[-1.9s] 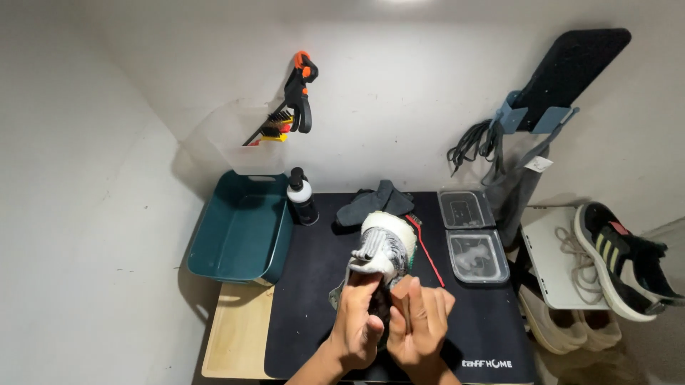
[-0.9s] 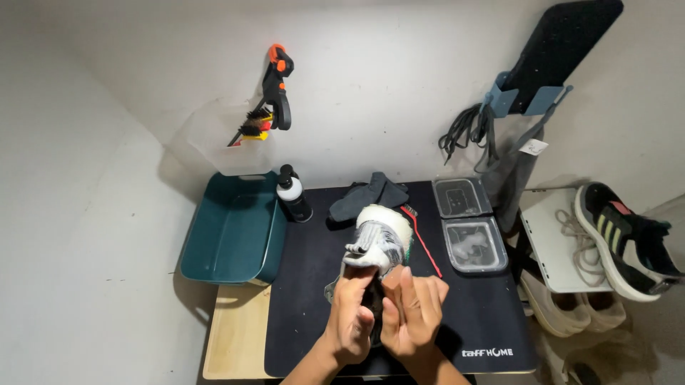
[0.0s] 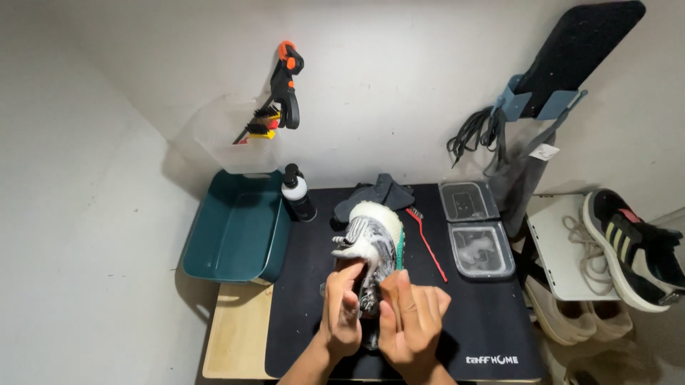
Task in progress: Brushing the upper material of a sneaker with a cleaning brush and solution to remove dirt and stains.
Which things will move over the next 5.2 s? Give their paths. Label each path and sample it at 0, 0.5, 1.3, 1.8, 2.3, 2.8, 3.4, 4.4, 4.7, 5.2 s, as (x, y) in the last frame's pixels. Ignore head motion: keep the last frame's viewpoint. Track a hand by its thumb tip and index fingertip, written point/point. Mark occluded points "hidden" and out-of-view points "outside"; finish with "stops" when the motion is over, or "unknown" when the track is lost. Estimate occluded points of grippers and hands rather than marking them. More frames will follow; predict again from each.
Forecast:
grey and white sneaker with teal sole patch: (372, 252) (379, 252) (380, 249) (378, 249) (371, 253) (375, 262) (367, 256) (346, 271) (366, 273) (394, 269)
wooden cleaning brush with dark bristles: (389, 294) (392, 298) (407, 253) (395, 265) (394, 262) (406, 255) (384, 293) (402, 322) (399, 307) (431, 263)
left hand: (349, 294)/(376, 285) (357, 283)/(386, 251) (368, 304)/(391, 259) (361, 312)/(388, 267) (350, 319)/(378, 261) (372, 341)/(391, 278) (339, 323)/(370, 261) (306, 274)/(334, 280) (359, 319)/(358, 343) (397, 340)/(399, 335)
right hand: (385, 297)/(406, 265) (390, 306)/(412, 275) (396, 268)/(428, 238) (391, 288)/(419, 255) (384, 278)/(414, 246) (402, 278)/(432, 248) (379, 303)/(403, 271) (401, 330)/(416, 298) (393, 325)/(416, 283) (425, 286)/(457, 247)

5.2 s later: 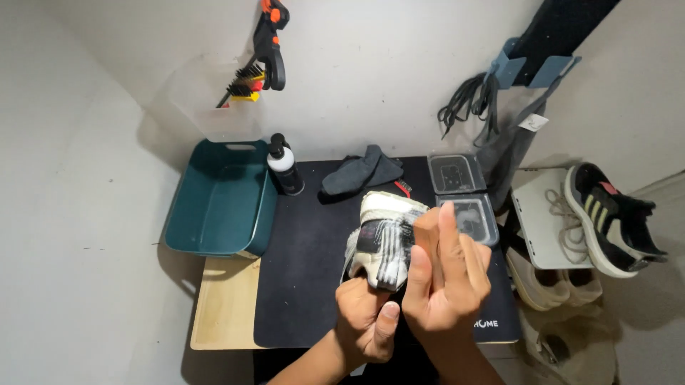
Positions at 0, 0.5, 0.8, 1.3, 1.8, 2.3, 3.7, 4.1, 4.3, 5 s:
grey and white sneaker with teal sole patch: (385, 244) (392, 244) (392, 241) (395, 232) (401, 226) (410, 228) (391, 217) (390, 209) (384, 204) (364, 217)
wooden cleaning brush with dark bristles: (424, 235) (435, 229) (407, 287) (396, 293) (413, 257) (417, 274) (423, 214) (414, 232) (389, 244) (448, 279)
left hand: (389, 313)/(390, 310) (405, 342)/(409, 285) (398, 349)/(407, 262) (372, 328)/(394, 279) (387, 328)/(402, 262) (400, 332)/(407, 259) (400, 306)/(400, 252) (388, 294)/(394, 245) (371, 283)/(383, 242) (361, 231)/(360, 232)
right hand: (417, 259)/(450, 219) (427, 240)/(458, 205) (403, 291)/(435, 254) (398, 287)/(412, 249) (412, 266)/(417, 236) (407, 290)/(435, 262) (413, 231)/(453, 197) (404, 243)/(440, 211) (383, 256)/(414, 229) (455, 277)/(468, 248)

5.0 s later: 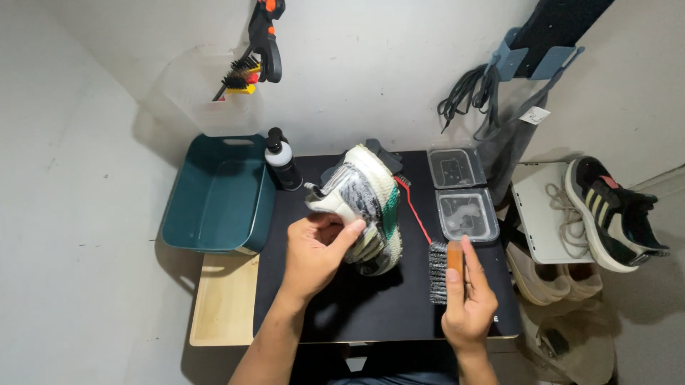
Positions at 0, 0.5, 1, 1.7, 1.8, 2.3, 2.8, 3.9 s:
grey and white sneaker with teal sole patch: (364, 210) (342, 222) (324, 218) (325, 221) (326, 224) (328, 233) (328, 231) (311, 228)
wooden cleaning brush with dark bristles: (448, 272) (480, 144) (448, 153) (474, 187) (469, 195) (457, 205) (485, 196) (486, 204)
left hand: (361, 225)/(359, 225) (329, 230)/(334, 212) (306, 223)/(313, 252) (305, 226)/(307, 201) (306, 230)/(310, 208) (297, 244)/(320, 269) (283, 242)/(323, 265) (254, 239)/(283, 200)
right hand: (456, 270)/(470, 241) (475, 153)/(489, 141) (445, 159)/(451, 142) (470, 196)/(482, 175) (464, 203)/(472, 183) (455, 213)/(463, 197) (486, 203)/(497, 180) (489, 212)/(501, 189)

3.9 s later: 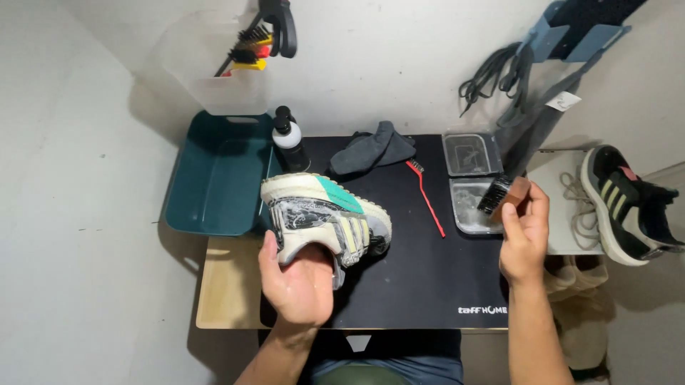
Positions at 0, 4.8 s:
grey and white sneaker with teal sole patch: (326, 221) (344, 246)
wooden cleaning brush with dark bristles: (507, 197) (403, 265)
left hand: (267, 232)/(297, 189) (330, 289)/(325, 291)
right hand: (510, 205)/(525, 182) (396, 272)/(393, 253)

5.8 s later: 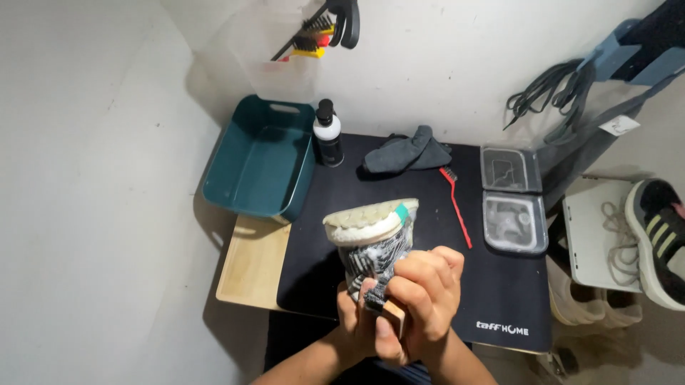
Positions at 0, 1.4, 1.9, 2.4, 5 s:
wooden cleaning brush with dark bristles: (387, 310) (400, 259) (388, 303) (403, 261) (397, 284)
left hand: (388, 282)/(377, 281) (362, 297)/(355, 282) (367, 296)/(363, 284) (361, 298)/(356, 304) (358, 297)/(358, 298)
right hand: (395, 314)/(396, 285) (394, 259)/(393, 254) (386, 301)/(388, 280) (396, 259)/(397, 254) (387, 282)/(392, 268)

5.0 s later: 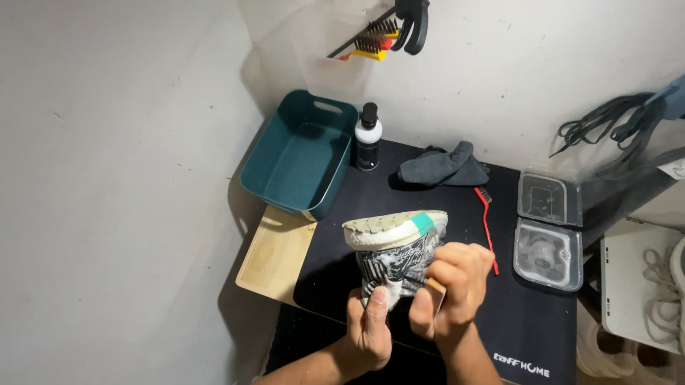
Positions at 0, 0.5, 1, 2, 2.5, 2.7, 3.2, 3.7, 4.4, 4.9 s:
grey and white sneaker with teal sole patch: (394, 255) (399, 243) (415, 252) (392, 245) (403, 248) (391, 243) (399, 246) (391, 241) (379, 238) (374, 237)
wooden cleaning brush with dark bristles: (431, 293) (433, 289) (406, 315) (435, 287) (402, 310) (450, 266) (421, 306) (440, 266) (434, 278) (452, 287)
left hand: (380, 302)/(379, 303) (401, 307)/(399, 303) (416, 313)/(414, 304) (394, 287)/(395, 300) (399, 304)/(393, 296) (378, 296)/(374, 289) (387, 283)/(402, 297) (377, 287)/(389, 276) (347, 275)/(370, 262) (366, 253)/(365, 237)
right hand: (423, 289)/(427, 276) (418, 293)/(423, 274) (408, 319)/(419, 295) (432, 278)/(430, 271) (414, 314)/(417, 293) (443, 271)/(440, 267) (423, 297)/(427, 283) (439, 265)/(441, 259) (438, 274)/(437, 275) (461, 285)/(451, 285)

